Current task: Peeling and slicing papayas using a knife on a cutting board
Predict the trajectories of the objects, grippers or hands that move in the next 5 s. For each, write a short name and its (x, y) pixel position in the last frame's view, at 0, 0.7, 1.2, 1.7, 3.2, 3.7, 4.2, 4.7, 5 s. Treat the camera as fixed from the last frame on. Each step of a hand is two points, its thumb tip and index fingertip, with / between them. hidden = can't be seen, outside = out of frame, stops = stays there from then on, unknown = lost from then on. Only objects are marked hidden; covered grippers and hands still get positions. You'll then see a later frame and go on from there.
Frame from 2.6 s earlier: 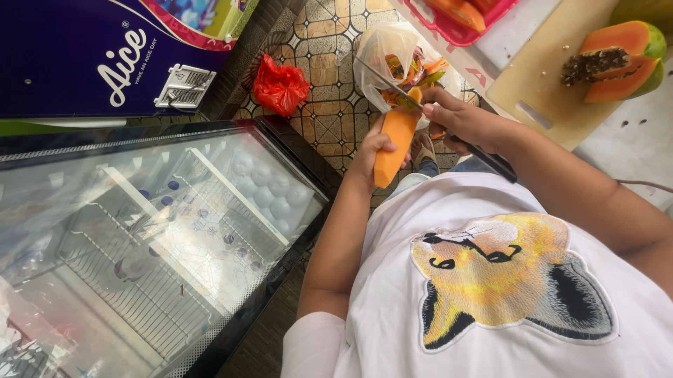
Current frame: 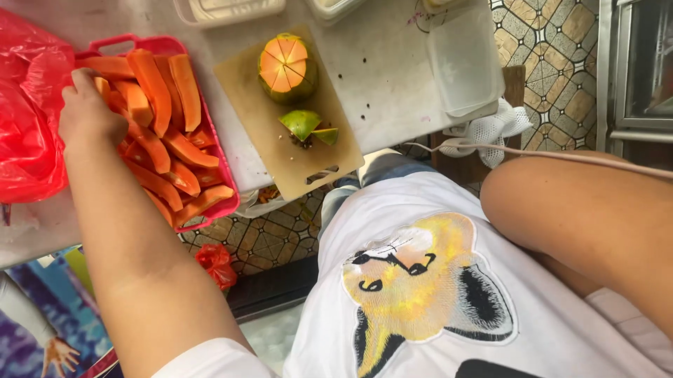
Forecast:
black-handled kitchen knife: hidden hidden (499, 312) (366, 144) (288, 181) (286, 294) (287, 286) (273, 285) (267, 275)
peeled papaya slice: (101, 87) (99, 94) (89, 118) (89, 118) hidden hidden hidden hidden hidden
papaya wedge: (326, 135) (326, 135) (326, 135) (326, 135) (308, 228) (255, 272) (256, 257) (263, 273) (272, 254)
strip of papaya seeds and pulp: hidden hidden hidden hidden hidden hidden hidden (277, 258) (284, 240)
left hand: (113, 119)/(93, 80) (111, 118)/(82, 75) (129, 130)/(89, 91) (318, 164)/(327, 163) (294, 208)/(315, 190) (245, 269)/(262, 263) (249, 257)/(248, 243) (241, 273)/(248, 249) (258, 253)/(262, 236)

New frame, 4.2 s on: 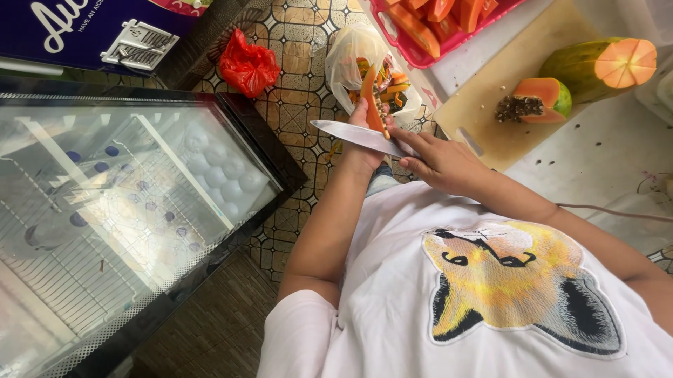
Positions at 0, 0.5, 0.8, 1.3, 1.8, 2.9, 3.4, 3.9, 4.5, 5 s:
black-handled kitchen knife: (383, 144) (379, 128) (382, 119) (382, 112) (393, 82) (443, 99) (448, 99) (402, 83) (388, 88) (346, 145)
papaya wedge: (371, 103) (379, 115) (384, 118) (382, 122) (363, 123) (365, 84) (360, 78) (387, 121) (367, 96) (362, 116)
strip of papaya seeds and pulp: hidden (390, 124) (394, 126) (394, 124) (396, 98) hidden hidden hidden hidden hidden
left hand: (362, 97)/(378, 90) (366, 92)/(390, 91) (374, 104)/(390, 102) (378, 114)/(392, 115) (354, 116)/(372, 119) (352, 79)/(352, 75) (344, 72)/(347, 68) (386, 100)/(396, 89) (344, 89)/(360, 91) (359, 85)/(336, 88)
right hand: (402, 160)/(391, 129) (401, 148)/(392, 118) (403, 138)/(395, 111) (402, 129)/(394, 102) (411, 106)/(406, 73) (454, 119)/(451, 93) (457, 122)/(460, 94) (416, 99)/(414, 75) (401, 114)/(399, 90) (365, 165)/(364, 120)

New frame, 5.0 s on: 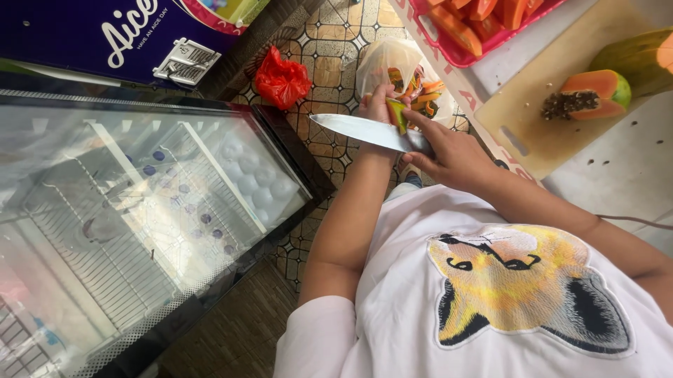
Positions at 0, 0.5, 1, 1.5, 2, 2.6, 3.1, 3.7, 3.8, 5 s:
black-handled kitchen knife: (387, 136) (388, 130) (386, 126) (386, 117) (390, 105) (408, 85) (430, 70) (388, 114) (367, 151) (376, 145)
papaya wedge: (396, 116) (396, 113) (394, 114) (402, 125) (407, 133) (384, 143) (334, 187) (358, 162) (367, 151) (381, 142)
green papaya peel strip: hidden (403, 124) (407, 118) (416, 125) (423, 125) (422, 117) (429, 100) (395, 78) stops
left hand: (395, 85)/(370, 90) (406, 91)/(381, 79) (385, 85)/(384, 77) (394, 89)/(400, 82) (400, 94)/(409, 89) (377, 120)/(388, 117) (322, 166)/(332, 162) (351, 138)/(362, 140) (352, 123)/(369, 129) (370, 106)/(384, 98)
right hand: (406, 156)/(405, 112) (405, 151)/(405, 111) (405, 151)/(402, 116) (405, 143)/(407, 112) (404, 129)/(409, 95) (424, 108)/(422, 86) (430, 86)/(433, 66) (395, 133)/(398, 114) (382, 162)/(375, 133) (397, 160)/(390, 125)

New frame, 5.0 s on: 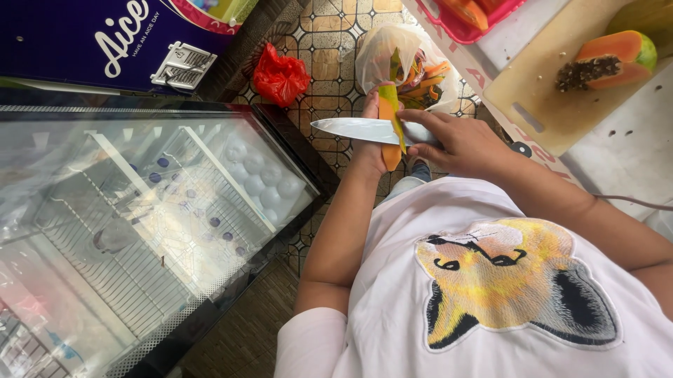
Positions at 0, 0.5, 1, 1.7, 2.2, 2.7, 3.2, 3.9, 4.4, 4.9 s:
black-handled kitchen knife: (385, 131) (391, 115) (396, 103) (403, 112) (400, 97) (425, 90) (425, 97) (429, 86) (482, 96) (593, 101)
papaya wedge: (389, 128) (397, 136) (398, 138) (398, 126) (401, 129) (402, 131) (361, 169) (348, 182) (382, 101) outside
left hand: (375, 91)/(389, 82) (387, 90)/(405, 84) (391, 96)/(406, 87) (391, 88)/(407, 78) (393, 87)/(410, 82) (398, 101)/(408, 102) (354, 147)/(365, 142) (340, 160)/(351, 155) (394, 88)/(382, 78) outside
right hand: (408, 145)/(398, 109) (413, 133)/(408, 96) (415, 123)/(411, 92) (420, 126)/(414, 102) (419, 113)/(413, 84) (435, 107)/(423, 82) (421, 99)/(401, 95) (426, 91)/(419, 74) (497, 125)/(494, 99) (588, 149)/(598, 114)

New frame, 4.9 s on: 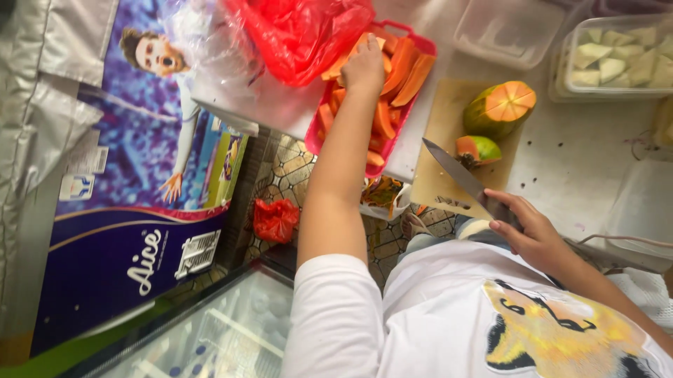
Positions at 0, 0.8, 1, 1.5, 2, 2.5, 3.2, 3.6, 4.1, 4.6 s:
black-handled kitchen knife: (475, 189) (526, 149) (490, 142) (485, 141) (481, 145) (491, 148) (371, 254) (359, 252) (353, 245) (353, 227)
papaya wedge: (366, 44) (372, 61) (372, 61) (372, 61) (372, 61) hidden hidden hidden hidden hidden
papaya wedge: hidden hidden hidden hidden (458, 160) (411, 161) (358, 218) (355, 231) (364, 231) (363, 228)
left hand: (368, 62)/(369, 35) (469, 163)/(482, 131) (475, 162)/(470, 150) (476, 166)/(470, 146) (452, 162)/(458, 149) (397, 154)/(392, 147) (343, 214)/(347, 195) (338, 226)/(342, 207) (350, 226)/(361, 214) (352, 222)/(371, 224)
right hand: (494, 224)/(486, 195) (509, 170)/(520, 150) (486, 163)/(499, 143) (491, 159)/(497, 140) (488, 161)/(494, 141) (488, 170)/(500, 147) (396, 262)/(373, 243) (384, 261)/(366, 241) (374, 254)/(359, 234) (382, 236)/(360, 219)

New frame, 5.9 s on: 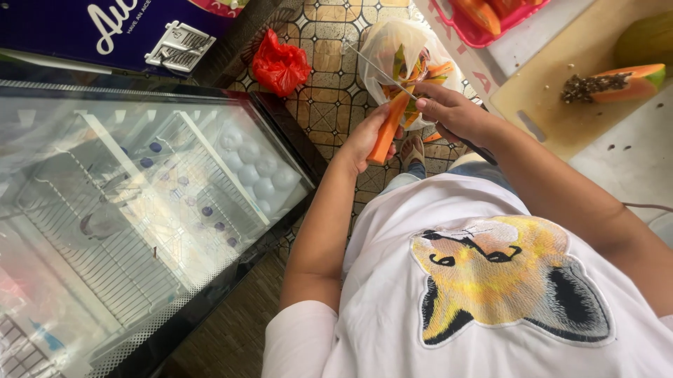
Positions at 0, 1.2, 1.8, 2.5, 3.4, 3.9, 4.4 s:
black-handled kitchen knife: (414, 98) (414, 121) (409, 115) (417, 84) (424, 115) (425, 116) (381, 143)
papaya wedge: (389, 126) (413, 105) (411, 106) (412, 116) (357, 165) (374, 136) (383, 114)
green papaya peel strip: hidden hidden (418, 112) (449, 108) (395, 104) hidden hidden
left hand: (388, 107)/(398, 105) (414, 83)/(415, 87) (410, 73)/(435, 79) (412, 77)/(430, 86) (357, 135)/(361, 141) (372, 106)/(378, 112) (381, 88)/(385, 90)
right hand: (421, 102)/(410, 90) (425, 145)/(427, 114) (425, 139)/(423, 111) (421, 98)/(418, 77) (418, 92)/(418, 125) (409, 98)/(406, 94) (396, 156)/(389, 120)

